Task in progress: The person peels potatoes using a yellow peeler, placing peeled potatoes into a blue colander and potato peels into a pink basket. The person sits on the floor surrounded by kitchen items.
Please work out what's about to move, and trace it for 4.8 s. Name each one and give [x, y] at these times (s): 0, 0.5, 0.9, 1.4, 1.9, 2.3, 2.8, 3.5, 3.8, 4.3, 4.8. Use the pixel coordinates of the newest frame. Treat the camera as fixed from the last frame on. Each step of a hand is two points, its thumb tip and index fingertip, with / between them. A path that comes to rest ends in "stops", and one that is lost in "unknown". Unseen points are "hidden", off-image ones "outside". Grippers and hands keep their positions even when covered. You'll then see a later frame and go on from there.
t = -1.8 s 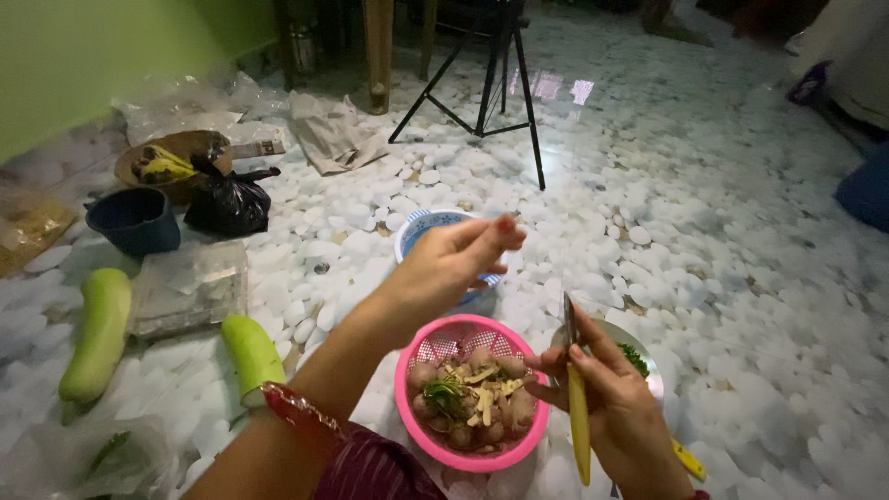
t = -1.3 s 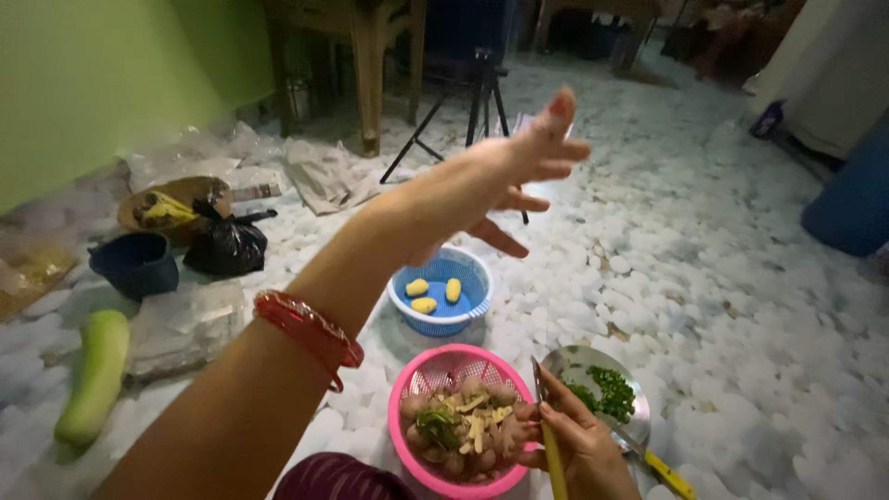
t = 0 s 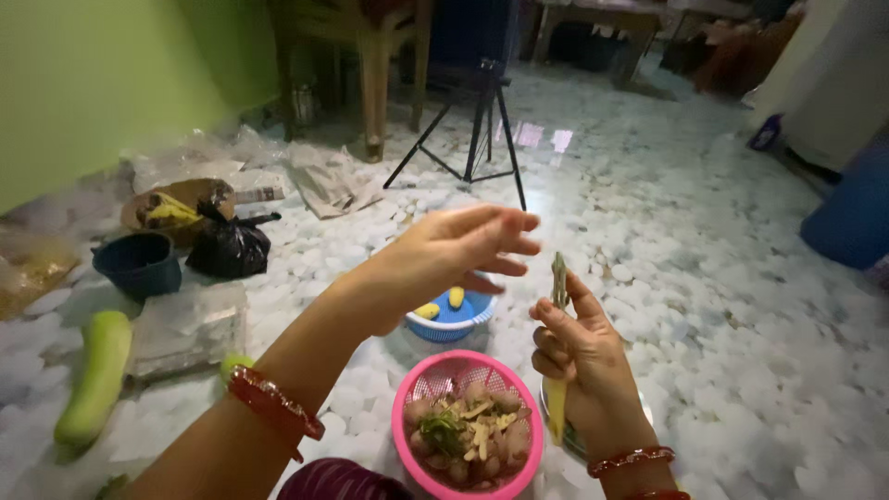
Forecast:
yellow peeler: [558, 354] [491, 401] [491, 407] [495, 413] [502, 410] [546, 386] [553, 374] [542, 367] [500, 383] [477, 369] [488, 411]
small oval potato: hidden hidden hidden hidden hidden hidden hidden [491, 352] [449, 358] [462, 389] [461, 379]
left hand: [507, 217]/[532, 223] [480, 380]/[470, 352] [464, 354]/[464, 353] [458, 360]/[458, 356] [455, 365]/[448, 360] [465, 369]/[460, 356] [493, 386]/[493, 378] [486, 334]/[495, 340] [439, 335]/[464, 344] [455, 366]/[476, 366] [449, 357]/[477, 363]
right hand: [546, 309]/[552, 272] [492, 413]/[495, 351] [492, 417]/[496, 359] [492, 423]/[493, 362] [493, 425]/[493, 359] [537, 388]/[542, 352] [545, 375]/[546, 343] [539, 377]/[537, 345] [471, 390]/[479, 347] [454, 398]/[470, 346] [459, 421]/[441, 393]

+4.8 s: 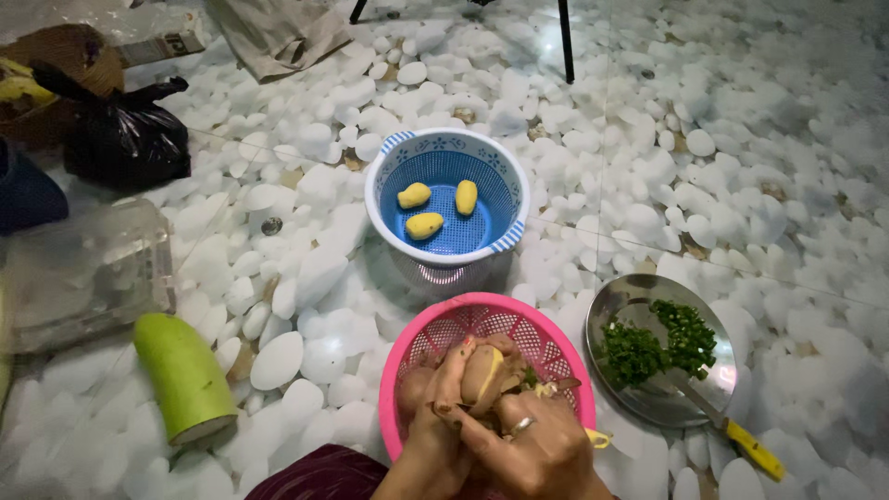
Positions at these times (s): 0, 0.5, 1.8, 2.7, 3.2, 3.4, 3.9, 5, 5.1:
yellow peeler: [525, 428] [498, 376] [511, 380] [526, 408] [538, 415] [533, 387] [538, 397] [546, 412] [548, 416]
small oval potato: [482, 376] [477, 385] [475, 385] [482, 363] [500, 357] [497, 358] [487, 348] [496, 384] [496, 383]
left hand: [462, 342]/[505, 349] [457, 350]/[488, 352] [461, 351]/[499, 353] [457, 334]/[495, 348] [479, 330]/[512, 337] [481, 329]/[512, 331] [459, 326]/[509, 335] [482, 338]/[534, 351] [482, 339]/[528, 352]
right hand: [480, 437]/[452, 403] [481, 423]/[489, 351] [475, 422]/[487, 355] [478, 410]/[463, 375] [500, 407]/[481, 374] [490, 399]/[516, 322] [486, 395]/[490, 342] [490, 436]/[519, 338] [497, 433]/[520, 348]

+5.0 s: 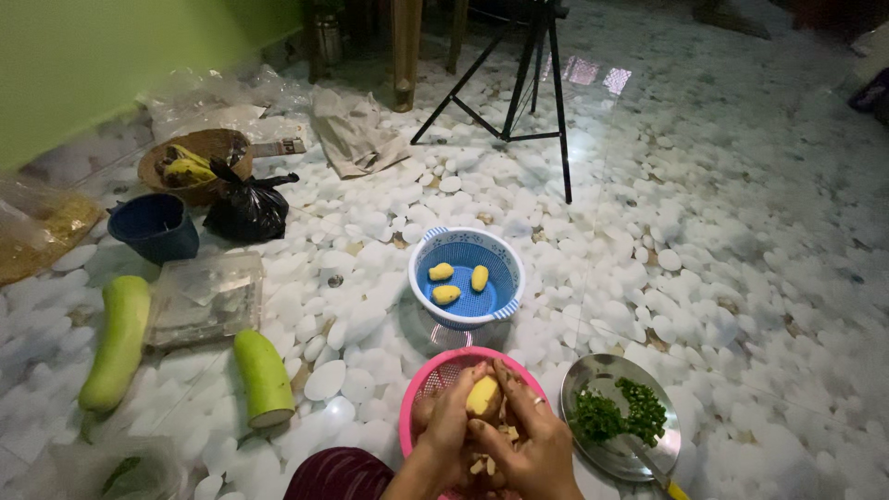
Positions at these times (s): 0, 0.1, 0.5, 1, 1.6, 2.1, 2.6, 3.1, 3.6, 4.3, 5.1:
yellow peeler: [511, 414] [512, 416] [516, 426] [519, 430] [526, 431] [521, 424] [534, 414] [510, 416] [523, 440] [539, 436] [515, 443]
left hand: [478, 367]/[510, 380] [478, 369]/[506, 381] [476, 378]/[500, 382] [477, 367]/[492, 378] [471, 368]/[492, 376] [477, 378]/[498, 394] [488, 379]/[500, 387] [477, 374]/[485, 410] [480, 381]/[492, 393] [492, 384]/[502, 399] [473, 377]/[497, 390]
right hand: [476, 426]/[499, 366] [480, 424]/[499, 372] [479, 427]/[492, 385] [494, 414]/[491, 390] [496, 408]/[486, 377] [493, 410]/[524, 367] [518, 394]/[528, 357] [481, 433]/[489, 381] [486, 436]/[488, 400] [495, 436]/[481, 400] [482, 426]/[468, 398]

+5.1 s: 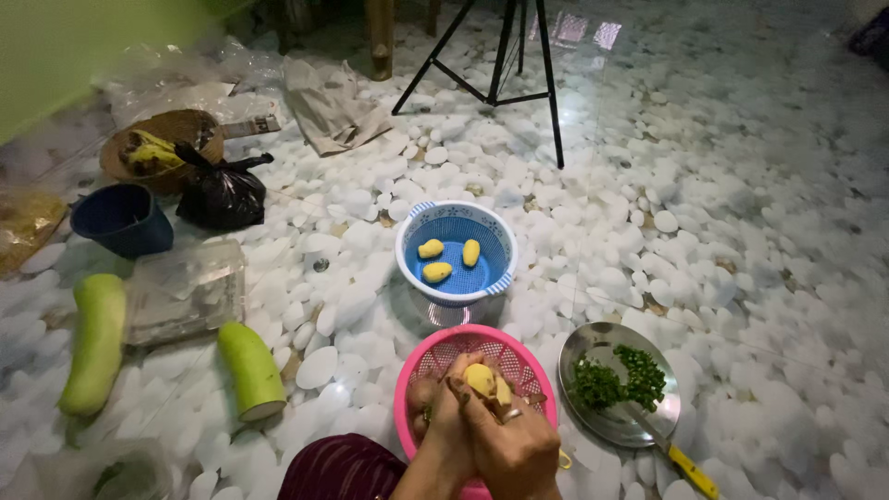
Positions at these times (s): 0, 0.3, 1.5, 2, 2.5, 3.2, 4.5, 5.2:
yellow peeler: [510, 418] [506, 405] [509, 409] [512, 399] [531, 418] [516, 406] [531, 411] [524, 400]
small oval potato: [481, 382] [477, 383] [480, 381] [484, 378] [476, 387] [492, 397] [497, 382] [485, 395]
right hand: [475, 403]/[459, 375] [469, 403]/[489, 358] [480, 404]/[473, 384] [480, 393]/[498, 353] [506, 414]/[527, 378] [489, 418]/[505, 365] [509, 398]/[522, 359] [482, 418]/[488, 377]

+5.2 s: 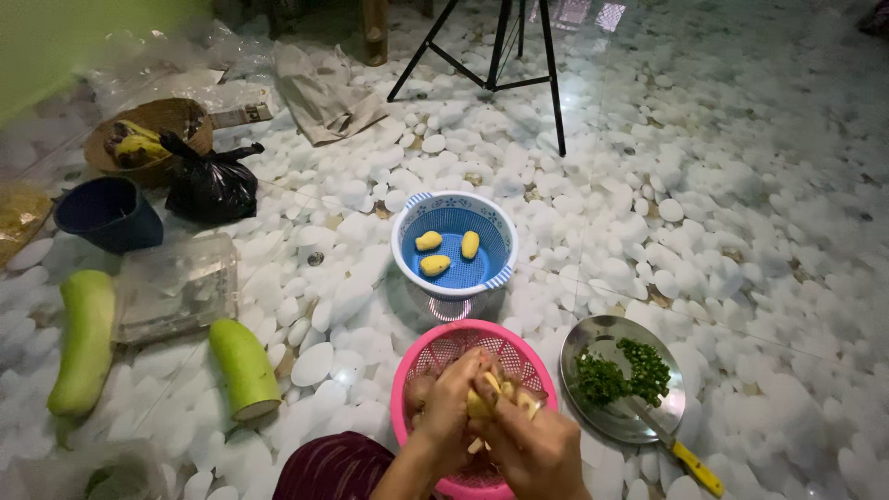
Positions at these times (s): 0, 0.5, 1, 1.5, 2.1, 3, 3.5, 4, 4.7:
yellow peeler: [522, 404] [519, 400] [531, 416] [515, 404] [515, 405] [514, 408] [521, 458] [511, 429] [521, 438]
small oval potato: [483, 396] [481, 385] [490, 392] [454, 289] [477, 266] stops
long potato: hidden hidden hidden hidden [426, 381] [481, 407] [480, 405] [471, 419] [474, 410]
left hand: [477, 354]/[494, 370] [470, 356]/[487, 373] [469, 364]/[495, 367] [437, 268]/[464, 279] [419, 406]/[428, 381] [465, 375]/[488, 365] [461, 382]/[501, 380] stops
right hand: [479, 423]/[484, 381] [483, 404]/[494, 358] [488, 401]/[488, 383] [498, 406]/[500, 375] [497, 403]/[499, 370] [473, 449]/[496, 369] [474, 456]/[471, 430] [462, 452]/[479, 387] [471, 455]/[474, 411]

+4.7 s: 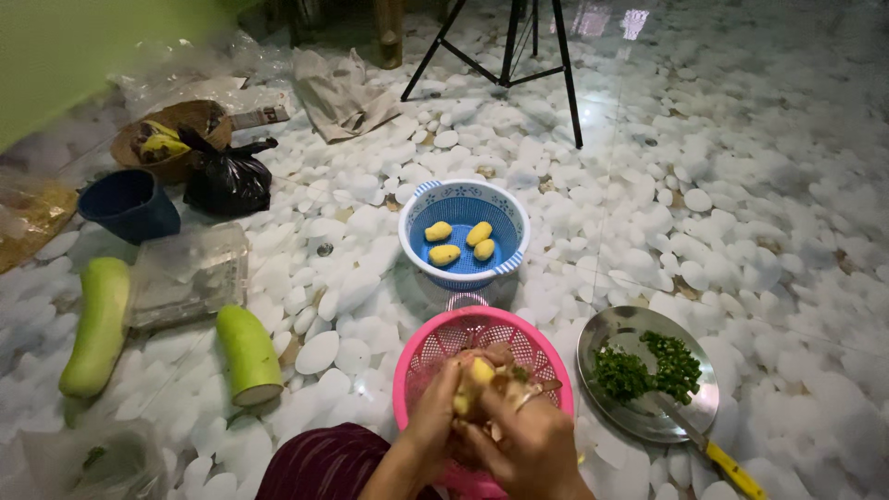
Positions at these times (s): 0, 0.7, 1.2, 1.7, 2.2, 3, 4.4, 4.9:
yellow peeler: [520, 408] [514, 410] [516, 414] [510, 433] [508, 405] [517, 421] [510, 400] [513, 430]
left hand: [461, 357]/[501, 359] [460, 349]/[502, 355] [452, 356]/[487, 356] [464, 346]/[495, 355] [456, 355]/[492, 358] [465, 356]/[503, 361] [454, 360]/[477, 369] [456, 354]/[484, 353]
right hand: [468, 427]/[470, 379] [474, 419]/[483, 363] [466, 424]/[469, 380] [476, 438]/[452, 412] [468, 428]/[487, 363] [466, 420]/[466, 380] [464, 434]/[489, 358] [475, 424]/[463, 394]

